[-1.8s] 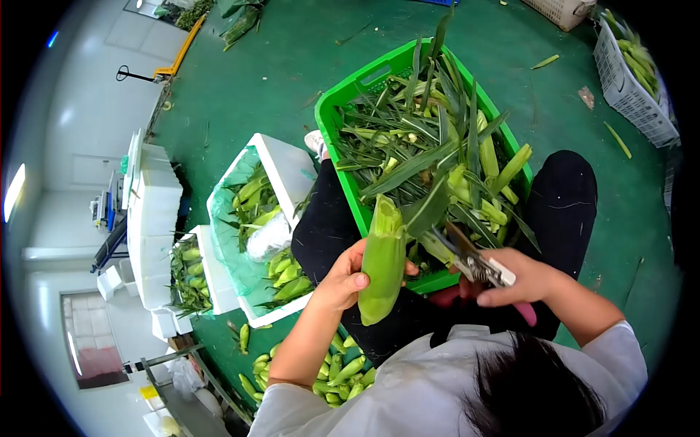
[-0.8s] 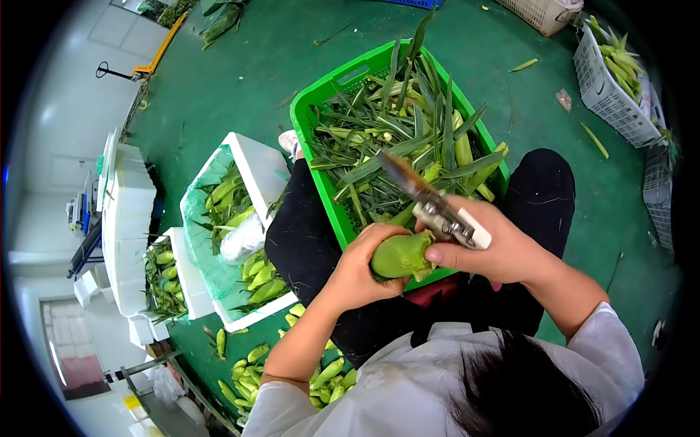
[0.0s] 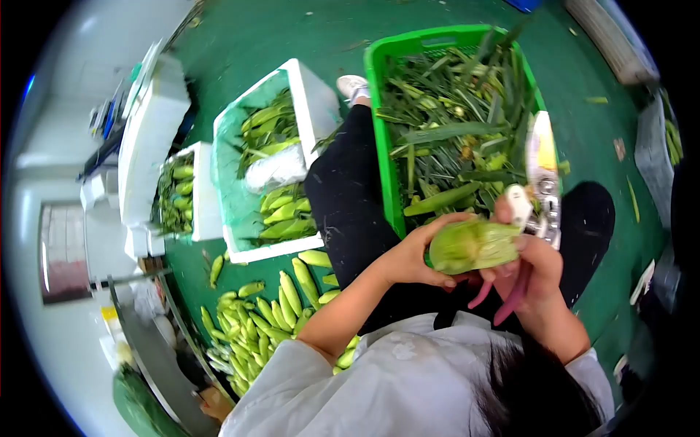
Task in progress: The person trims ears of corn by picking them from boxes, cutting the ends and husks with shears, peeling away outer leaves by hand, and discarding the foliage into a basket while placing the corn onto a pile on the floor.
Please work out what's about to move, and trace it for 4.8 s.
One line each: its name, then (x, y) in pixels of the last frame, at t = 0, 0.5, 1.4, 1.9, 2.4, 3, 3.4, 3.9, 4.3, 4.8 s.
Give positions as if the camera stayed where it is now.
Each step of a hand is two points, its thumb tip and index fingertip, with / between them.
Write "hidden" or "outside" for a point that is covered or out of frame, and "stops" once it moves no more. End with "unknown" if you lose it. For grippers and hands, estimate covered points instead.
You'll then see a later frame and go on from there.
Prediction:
pruning shears with pink handles: (538, 213) (458, 238) (471, 247) (443, 257) (509, 205) (518, 213) (510, 263) (476, 203) (471, 257) (490, 179)
ear of corn: hidden hidden (294, 201) (295, 283) (417, 217) (421, 242) (407, 134) (404, 176) (402, 183) (378, 250)
left hand: (455, 285)/(470, 225) (254, 400)/(259, 389) (296, 214)/(282, 202) (263, 288)/(313, 250) (422, 242)/(417, 179) (415, 251)/(441, 232) (407, 126)/(394, 105) (401, 181)/(379, 159) (359, 151)/(400, 146) (358, 225)/(395, 214)
right hand: (522, 235)/(502, 210) (455, 248)/(441, 239) (462, 257)/(456, 247) (432, 286)/(420, 248) (494, 237)/(498, 171) (507, 238)/(498, 227) (494, 285)/(481, 248) (455, 224)/(462, 191) (483, 288)/(445, 276) (489, 163)/(474, 162)

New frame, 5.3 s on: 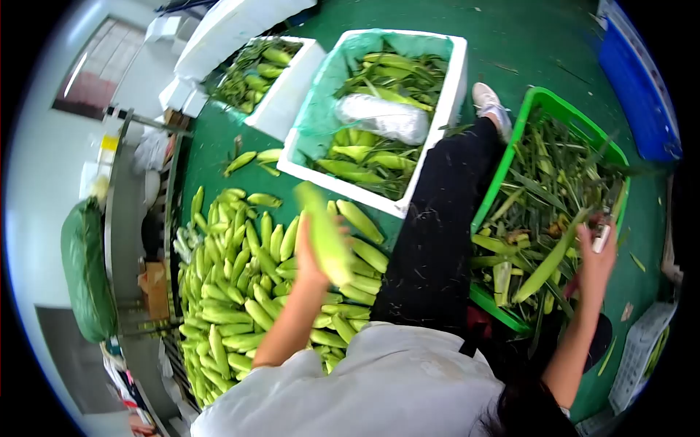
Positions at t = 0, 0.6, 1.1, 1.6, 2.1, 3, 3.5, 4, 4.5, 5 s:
pruning shears with pink handles: (599, 235) (530, 286) (529, 308) (544, 302) (563, 325) (576, 309) (557, 293) (540, 296) (577, 310) (580, 288)
ear of corn: hidden (352, 171) (351, 140) (518, 255) (521, 273) (514, 295) (530, 261) (533, 232) (504, 216) (485, 207)
left hand: (303, 222)/(331, 221) (333, 151)/(334, 149) (349, 167)/(342, 145) (519, 280)/(517, 235) (521, 293)/(524, 261) (512, 283)/(512, 307) (542, 261)/(540, 247) (524, 213)/(525, 203) (496, 171)/(515, 188) (481, 175)/(517, 179)
right hand: (586, 229)/(600, 218) (520, 290)/(520, 276) (514, 315)/(519, 300) (525, 320)/(551, 282) (551, 342)/(544, 324) (569, 314)/(559, 303) (546, 301)/(538, 293) (525, 295)/(545, 275) (558, 319)/(560, 296) (563, 281)/(575, 267)

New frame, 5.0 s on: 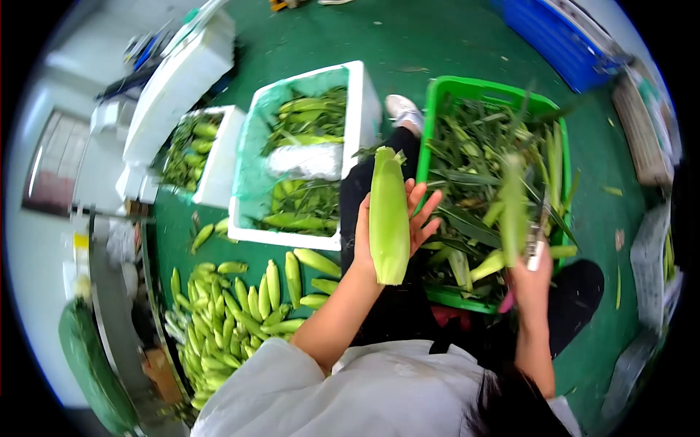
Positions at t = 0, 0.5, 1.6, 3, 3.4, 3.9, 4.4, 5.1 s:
pruning shears with pink handles: (533, 251) (492, 264) (548, 92) (497, 351) (499, 317) (496, 332) (536, 343) (478, 317)
ear of corn: (388, 219) (189, 395) hidden hidden hidden hidden hidden hidden
ear of corn: hidden hidden (268, 210) (439, 269) (410, 310) (397, 322) (420, 272) (412, 227)
green plastic basket: (494, 191) (494, 191) (491, 186) (480, 215) stops
left hand: (374, 191)/(412, 180) (176, 399)/(183, 394) (266, 206)/(264, 207) (456, 271)/(453, 230) (418, 328)/(433, 287) (397, 321)/(422, 320) (437, 295)/(429, 244) (391, 217)/(390, 190)
right hand: (509, 252)/(520, 234) (474, 274)/(480, 258) (544, 100)/(549, 88) (464, 371)/(495, 319) (472, 349)/(487, 284) (482, 370)/(479, 338) (511, 378)/(516, 326) (454, 338)/(463, 303)

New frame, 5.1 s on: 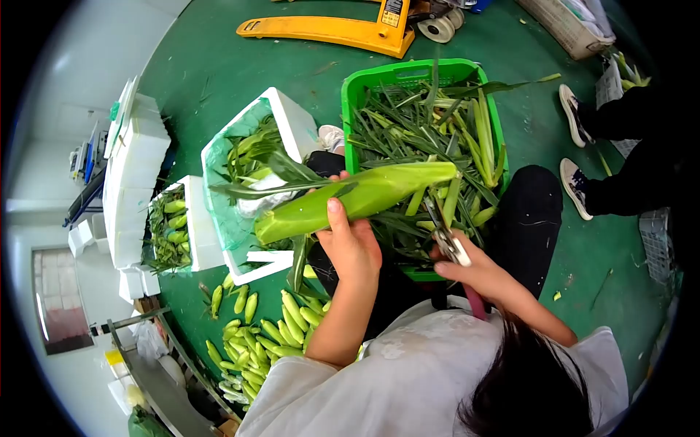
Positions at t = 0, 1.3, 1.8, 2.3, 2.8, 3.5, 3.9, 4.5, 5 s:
pruning shears with pink handles: (451, 245) (436, 200) (558, 136) (463, 175) (547, 157) (473, 144) (479, 187) (439, 148) (358, 274)
ear of corn: (350, 200) (372, 234) (305, 213) (440, 189) (517, 167) (402, 184) (438, 201) (400, 203) (288, 407)
left hand: (327, 201)/(324, 182) (364, 227)/(373, 212) (262, 212)/(293, 185) (378, 189)/(395, 169) (455, 180)/(436, 175) (407, 208)/(387, 162) (412, 218)/(424, 178) (422, 247)/(397, 194) (272, 414)/(279, 405)
right hand: (436, 270)/(434, 240) (420, 223)/(417, 210) (520, 140)/(522, 110) (441, 193)/(442, 161) (531, 146)/(518, 139) (451, 164)/(444, 156) (472, 207)/(467, 178) (425, 166)/(412, 151) (357, 264)/(353, 268)

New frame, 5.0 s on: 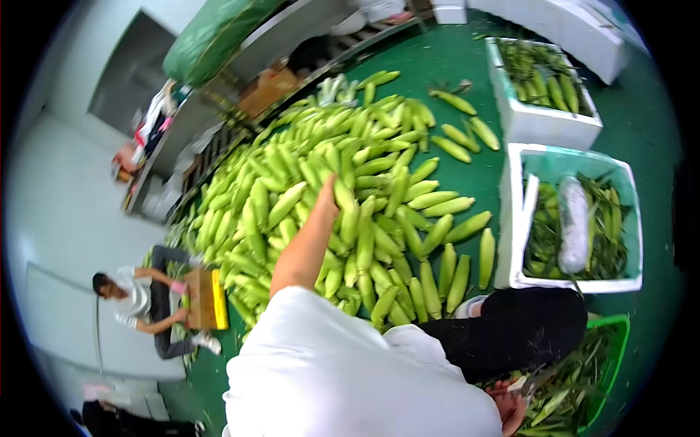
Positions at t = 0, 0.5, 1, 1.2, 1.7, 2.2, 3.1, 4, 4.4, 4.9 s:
pruning shears with pink handles: (514, 386) (515, 412) (498, 432) (527, 421) (540, 373) (535, 401) outside (551, 414) outside outside
ear of corn: hidden hidden hidden hidden hidden hidden hidden (644, 262) (575, 394) (575, 422)
plastic-wrapped ice bottle: (573, 224) (573, 224) (552, 227) (556, 228) (599, 287) hidden hidden hidden hidden hidden
left hand: (333, 172)/(343, 179) (556, 204)/(557, 206) (575, 182)/(572, 189) (579, 181)/(576, 187) (612, 291)/(619, 292) unknown
right hand: (525, 396)/(519, 378) (514, 421)/(509, 401) (497, 434)/(499, 419) (523, 420)/(526, 404) (542, 367)/(542, 360) unknown

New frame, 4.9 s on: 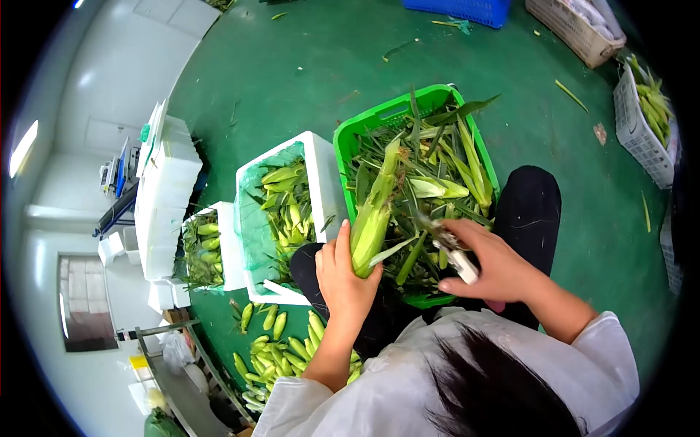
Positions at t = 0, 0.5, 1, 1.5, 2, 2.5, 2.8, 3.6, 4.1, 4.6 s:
pruning shears with pink handles: (454, 255) (447, 243) (471, 270) (414, 241) (442, 205) (402, 205) (437, 200) (410, 220) (469, 168) (403, 280)
ear of corn: (372, 219) (387, 270) (350, 207) (333, 240) (318, 271) (370, 243) (352, 254) (374, 263) (297, 314) outside
left hand: (376, 261)/(344, 222) (395, 297)/(396, 249) (325, 203)/(331, 190) (309, 266)/(313, 225) (284, 241)/(317, 208) (389, 244)/(369, 227) (331, 252)/(337, 230) (343, 237)/(382, 229) (267, 308)/(284, 283) outside
right hand: (443, 289)/(445, 224) (441, 266)/(438, 242) (452, 294)/(454, 249) (404, 258)/(398, 246) (430, 220)/(408, 224) (376, 235)/(384, 207) (412, 207)/(409, 198) (392, 239)/(393, 230) (446, 178)/(454, 154) (398, 288)/(399, 285)

